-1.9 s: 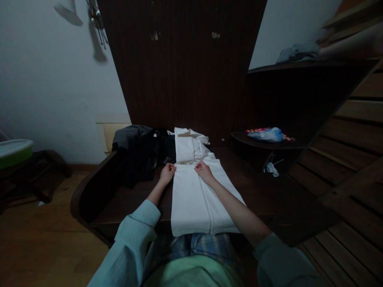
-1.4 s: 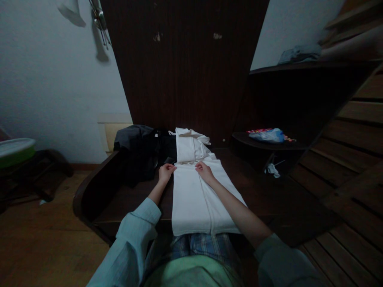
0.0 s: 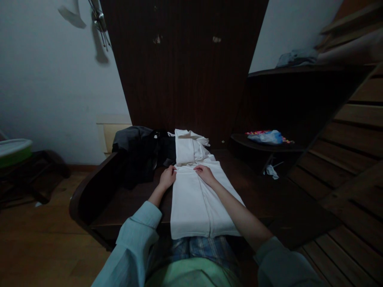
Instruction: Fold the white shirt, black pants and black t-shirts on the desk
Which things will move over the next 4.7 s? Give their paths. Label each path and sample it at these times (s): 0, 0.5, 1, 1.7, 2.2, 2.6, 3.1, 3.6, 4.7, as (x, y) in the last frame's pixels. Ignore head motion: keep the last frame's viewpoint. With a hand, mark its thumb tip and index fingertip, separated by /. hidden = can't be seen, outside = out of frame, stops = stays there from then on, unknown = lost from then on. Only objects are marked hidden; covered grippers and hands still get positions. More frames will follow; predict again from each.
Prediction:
white shirt: (196, 190) (195, 189) (199, 191) (198, 182) (196, 180) (200, 183) (202, 185) (200, 180) (196, 182)
left hand: (174, 173)/(176, 171) (183, 178)/(189, 175) (194, 185)/(192, 187) (215, 211)/(207, 190) (214, 212)/(208, 191) (202, 186)/(204, 180) (206, 191)/(200, 178) unknown
right hand: (197, 171)/(193, 171) (197, 170)/(197, 169) (202, 173)/(201, 171) (194, 164)/(195, 166) (194, 161)/(196, 160) (201, 162)/(202, 162) (200, 167)/(201, 167) (193, 154)/(195, 154) (196, 169)/(192, 168)

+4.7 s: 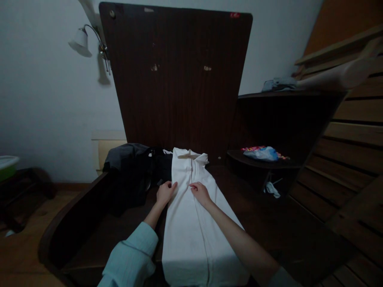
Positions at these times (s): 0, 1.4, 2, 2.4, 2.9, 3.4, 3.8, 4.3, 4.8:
left hand: (175, 183)/(173, 188) (176, 188)/(175, 187) (175, 186)/(175, 186) (174, 186)/(175, 186) (187, 199)/(191, 196) (197, 213)/(197, 199) (199, 217)/(201, 203) (199, 217)/(201, 204) unknown
right hand: (193, 189)/(188, 187) (193, 191)/(193, 190) (191, 193)/(193, 197) (192, 195)/(194, 198) (194, 186)/(197, 193) (199, 188)/(195, 184) (193, 189)/(192, 182) (193, 187)/(193, 185) (195, 186)/(193, 182)

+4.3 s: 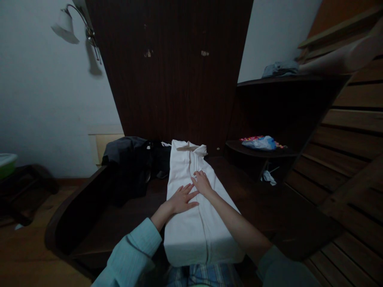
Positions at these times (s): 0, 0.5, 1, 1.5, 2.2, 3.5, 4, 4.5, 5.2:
right hand: (192, 177)/(192, 176) (194, 176)/(191, 172) (193, 177)/(191, 173) (193, 178)/(190, 175) (194, 178)/(190, 176) (204, 216)/(200, 201) (210, 222)/(204, 208) (254, 236)/(239, 222) (249, 257)/(232, 238)

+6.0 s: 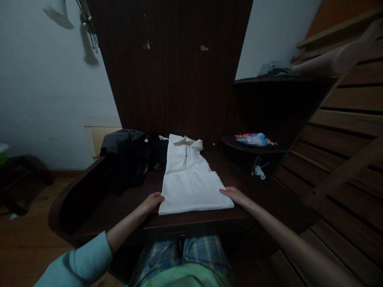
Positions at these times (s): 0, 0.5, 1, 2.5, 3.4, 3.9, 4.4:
white shirt: (190, 178) (190, 178) (190, 175) (192, 194) stops
left hand: (167, 197)/(165, 198) (167, 175)/(168, 178) (166, 164)/(168, 166) (184, 184)/(183, 182) (188, 186)/(186, 182) (188, 181)/(185, 181) (188, 180)/(186, 179)
right hand: (218, 191)/(218, 196) (214, 175)/(216, 179) (213, 166)/(213, 168) (196, 184)/(195, 182) (193, 185)/(193, 183) (192, 181)/(194, 178) (189, 181)/(188, 179)

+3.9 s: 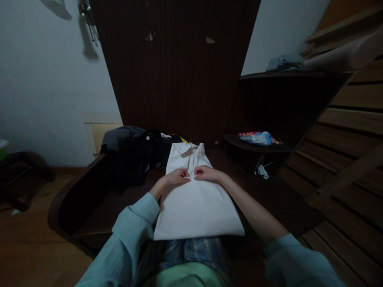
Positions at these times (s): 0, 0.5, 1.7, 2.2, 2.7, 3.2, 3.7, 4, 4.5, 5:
left hand: (191, 180)/(188, 179) (190, 179)/(188, 178) (176, 174)/(174, 177) (174, 177)/(172, 172) (173, 175)/(170, 172) (164, 193)/(158, 179) (163, 203)/(162, 188) (162, 204)/(162, 189) (162, 207)/(166, 198) (174, 186)/(177, 180)
right hand: (195, 180)/(197, 177) (192, 180)/(191, 178) (213, 175)/(212, 176) (211, 175)/(212, 170) (213, 175)/(214, 172) (228, 194)/(231, 188) (230, 200)/(232, 199) (231, 201)/(234, 202) (230, 201)/(233, 202) (218, 185)/(217, 178)

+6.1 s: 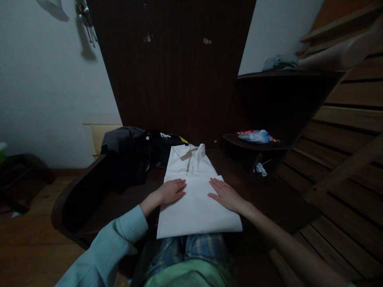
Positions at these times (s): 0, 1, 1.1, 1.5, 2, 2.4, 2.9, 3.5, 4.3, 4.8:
white shirt: (194, 191) (197, 197) (197, 197) (197, 198) (196, 197) (196, 196) (198, 201) (198, 203) (196, 206) (214, 206)
left hand: (185, 194)/(188, 190) (184, 175)/(185, 176) (182, 182)/(184, 182) (179, 192)/(186, 180) (182, 181)/(180, 170) (180, 168)/(179, 160) (170, 204)/(172, 199) (166, 204)/(167, 196) (164, 174)/(163, 164) (187, 207)/(189, 198)
right hand: (208, 193)/(207, 184) (222, 167)/(218, 169) (224, 167)/(221, 170) (220, 169)/(225, 166) (220, 163)/(219, 166) (218, 156)/(218, 154) (230, 197)/(229, 196) (232, 199)/(226, 196) (223, 195)/(228, 197) (218, 174)/(217, 174)

